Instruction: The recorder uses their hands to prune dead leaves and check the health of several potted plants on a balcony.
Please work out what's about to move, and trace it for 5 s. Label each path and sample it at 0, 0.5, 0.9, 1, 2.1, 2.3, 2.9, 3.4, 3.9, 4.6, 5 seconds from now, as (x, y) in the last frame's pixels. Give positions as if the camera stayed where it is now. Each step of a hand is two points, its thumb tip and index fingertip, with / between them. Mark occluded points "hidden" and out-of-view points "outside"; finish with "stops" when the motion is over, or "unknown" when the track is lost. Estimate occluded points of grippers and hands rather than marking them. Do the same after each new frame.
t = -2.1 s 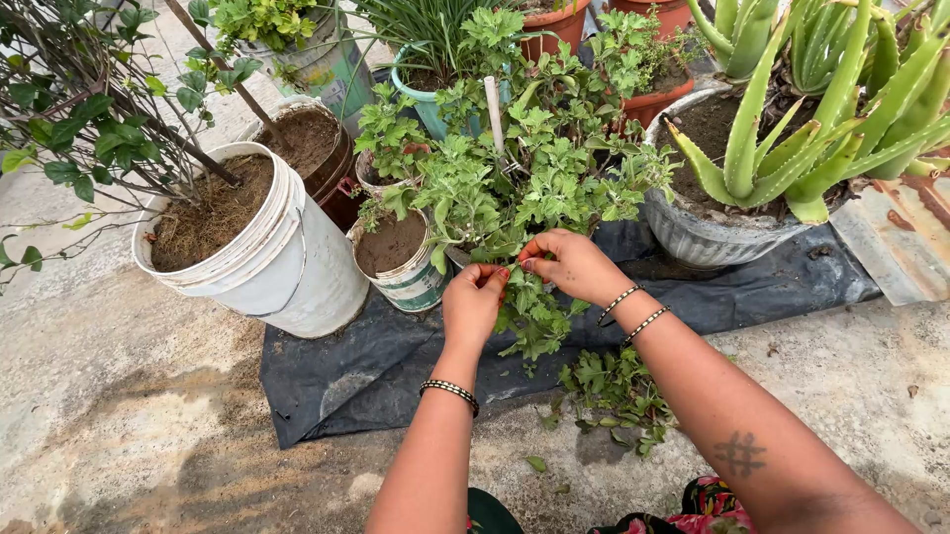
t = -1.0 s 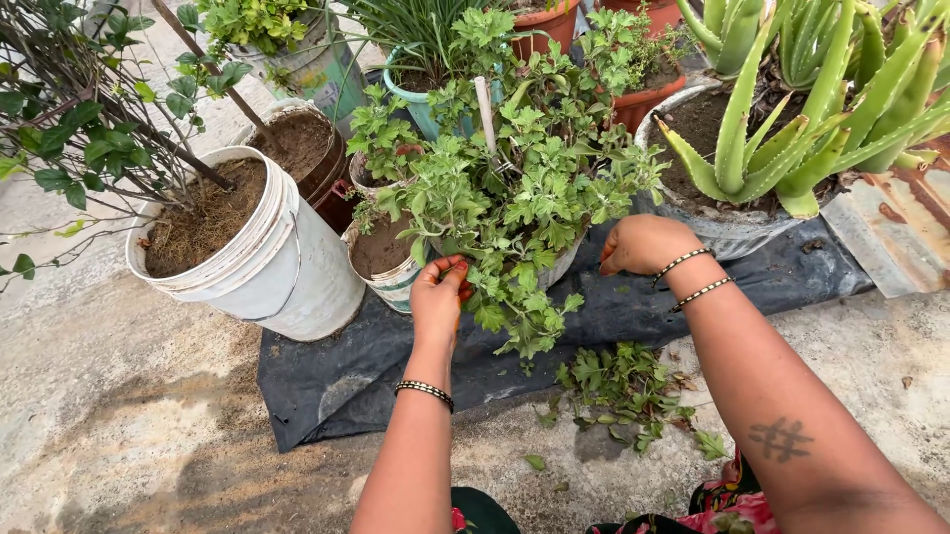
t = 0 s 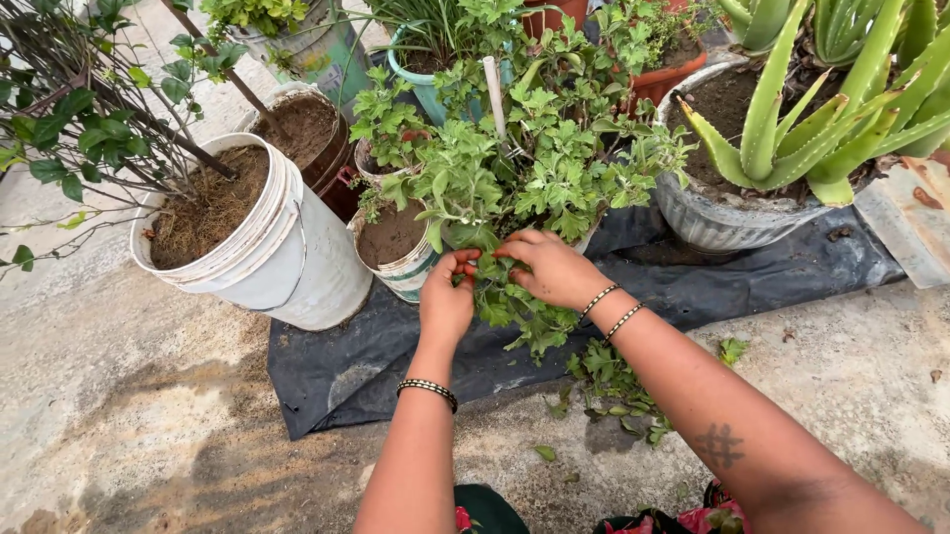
small green leaf: hidden hidden hidden hidden hidden hidden hidden (511, 264) (654, 278) hidden hidden
left hand: (468, 281)/(473, 256) (471, 286)/(477, 263) (472, 287)/(478, 263) (471, 286)/(477, 263) (473, 281)/(477, 242) (487, 279)/(497, 260) (488, 255)/(481, 249) (470, 251)/(468, 242) (464, 254)/(447, 234) (493, 232)/(482, 218) (478, 227)/(471, 223)
right hand: (515, 276)/(498, 252) (494, 281)/(498, 267) (505, 274)/(516, 264) (507, 271)/(516, 261) (500, 266)/(510, 252) (512, 267)/(514, 249) (507, 271)/(509, 261) (513, 263)/(521, 255) (644, 260)/(650, 252) (506, 258)/(513, 245) (513, 265)/(515, 255)

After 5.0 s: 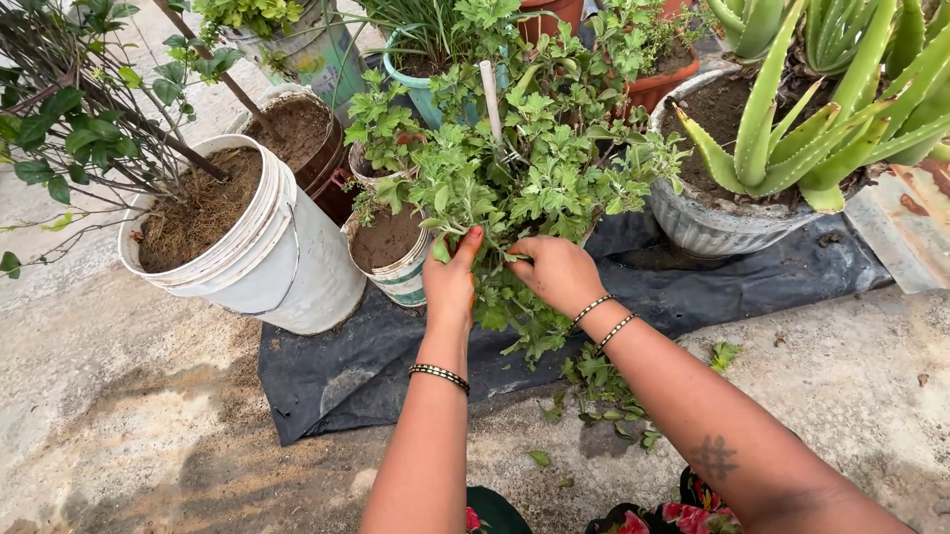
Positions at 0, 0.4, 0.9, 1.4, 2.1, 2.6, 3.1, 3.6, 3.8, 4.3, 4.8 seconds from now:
green leaf with a thin stalk: (508, 258) (534, 236) (646, 292) hidden hidden hidden hidden hidden hidden hidden hidden
left hand: (476, 230)/(468, 225) (449, 231)/(447, 225) (445, 234)/(449, 225) (442, 310)/(413, 295) (525, 325)/(500, 303) (482, 304)/(475, 291) (489, 309)/(488, 294) (486, 310)/(486, 296) (487, 311)/(487, 296) (495, 304)/(479, 291) (499, 302)/(485, 287)
right hand: (511, 268)/(513, 258) (549, 240)/(557, 236) (633, 287)/(631, 262) (552, 335)/(544, 298) (516, 281)/(516, 286) (539, 292)/(520, 266) (513, 291)/(500, 285) (512, 306)/(504, 300) (507, 303)/(501, 298) (506, 295)/(498, 291) (535, 290)/(533, 289)

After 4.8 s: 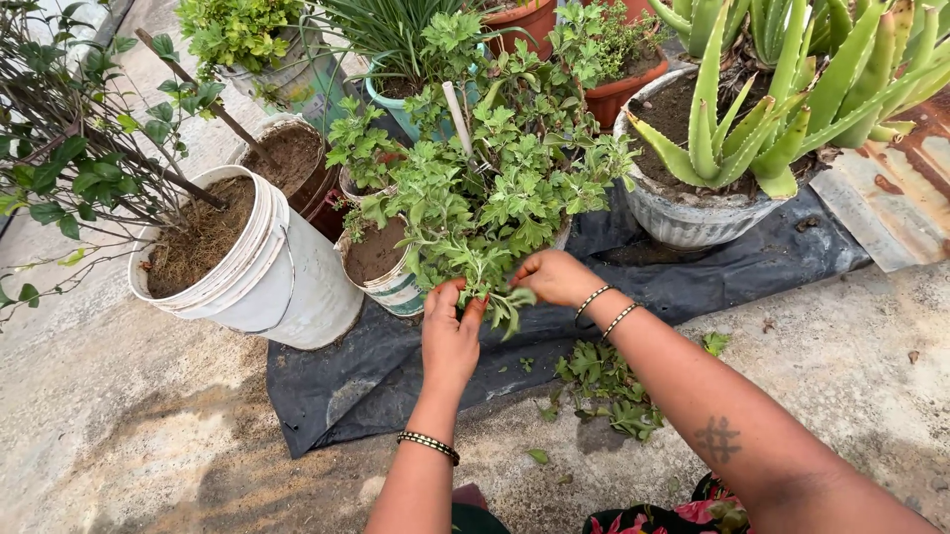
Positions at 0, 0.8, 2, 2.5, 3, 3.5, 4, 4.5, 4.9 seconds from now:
left hand: (480, 297)/(467, 283) (548, 236)/(546, 223) (560, 223)/(553, 224) (577, 253)/(570, 251) (578, 238)/(559, 221) (540, 287)/(530, 270) (552, 305)/(550, 251) (556, 307)/(563, 282) (544, 291)/(539, 266)
right hand: (519, 287)/(518, 286) (569, 234)/(574, 205) (586, 217)/(580, 209) (622, 200)/(616, 193) (586, 213)/(577, 216) (554, 254)/(546, 251) (561, 251)/(563, 260) (563, 245)/(549, 248) (558, 247)/(552, 251)

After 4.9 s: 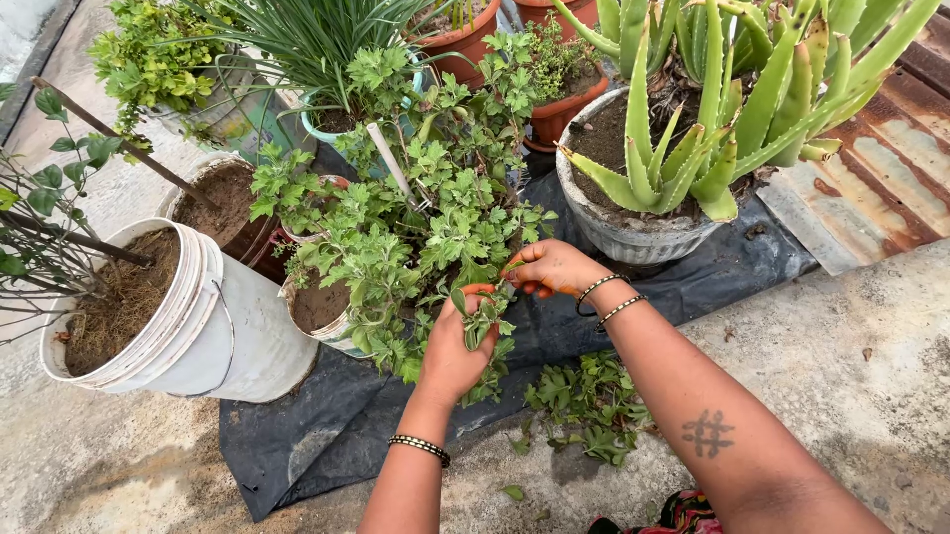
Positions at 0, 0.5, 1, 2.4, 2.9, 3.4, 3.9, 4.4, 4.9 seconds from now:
left hand: (496, 329)/(488, 305) (498, 316)/(470, 265) (459, 294)/(446, 270) (460, 305)/(446, 279) (452, 319)/(455, 306) (460, 295)/(452, 291) (475, 256)/(467, 253) (451, 260)/(449, 251) (465, 276)/(448, 256)
right hand: (510, 277)/(505, 280) (558, 289)/(559, 275) (477, 261)/(478, 251) (483, 306)/(480, 285) (479, 289)/(490, 293) (489, 285)/(497, 291) (493, 282)/(499, 288) (509, 283)/(518, 292) (516, 286)/(519, 284)

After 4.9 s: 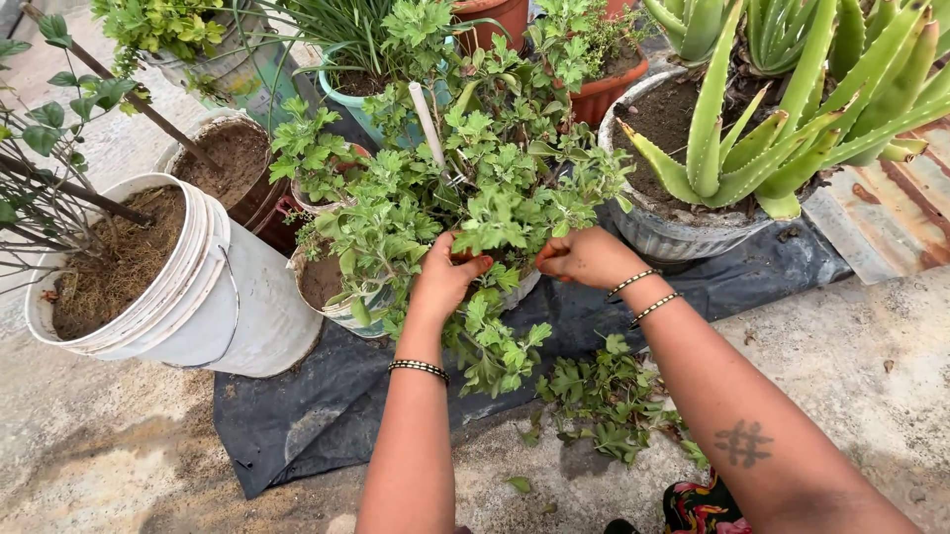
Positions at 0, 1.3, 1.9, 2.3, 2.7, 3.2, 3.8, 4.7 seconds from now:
left hand: (488, 260)/(470, 237) (483, 305)/(459, 237) (487, 282)/(472, 264) (481, 276)/(467, 262) (480, 287)/(448, 247) (496, 388)/(485, 373) (466, 344)/(425, 317) (459, 341)/(439, 314)
right hand: (543, 275)/(544, 272) (514, 292)/(519, 299) (493, 299)/(499, 302) (496, 302)/(503, 303) (519, 329)/(524, 319) (475, 323)/(474, 302) (461, 326)/(458, 311) (464, 320)/(460, 308)

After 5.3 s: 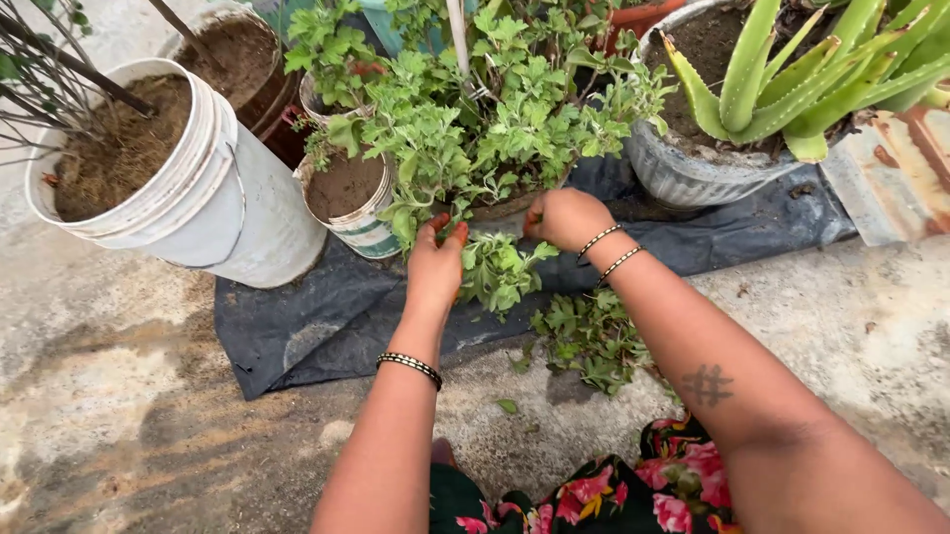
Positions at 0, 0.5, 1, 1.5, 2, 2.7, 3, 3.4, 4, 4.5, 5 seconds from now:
left hand: (463, 225)/(443, 213) (502, 215)/(490, 216) (493, 228)/(496, 233) (488, 248)/(494, 248) (490, 170)/(466, 133) (513, 140)/(496, 108) (499, 133)/(488, 106) (533, 154)/(526, 130) (515, 162)/(523, 140) (505, 162)/(511, 142) (499, 164)/(502, 142)
right hand: (529, 235)/(531, 229) (566, 244)/(563, 225) (550, 261)/(546, 234) (518, 273)/(527, 259) (520, 268)/(538, 260) (604, 60)/(605, 48) outside (492, 54)/(484, 42) (511, 101)/(520, 88) stops

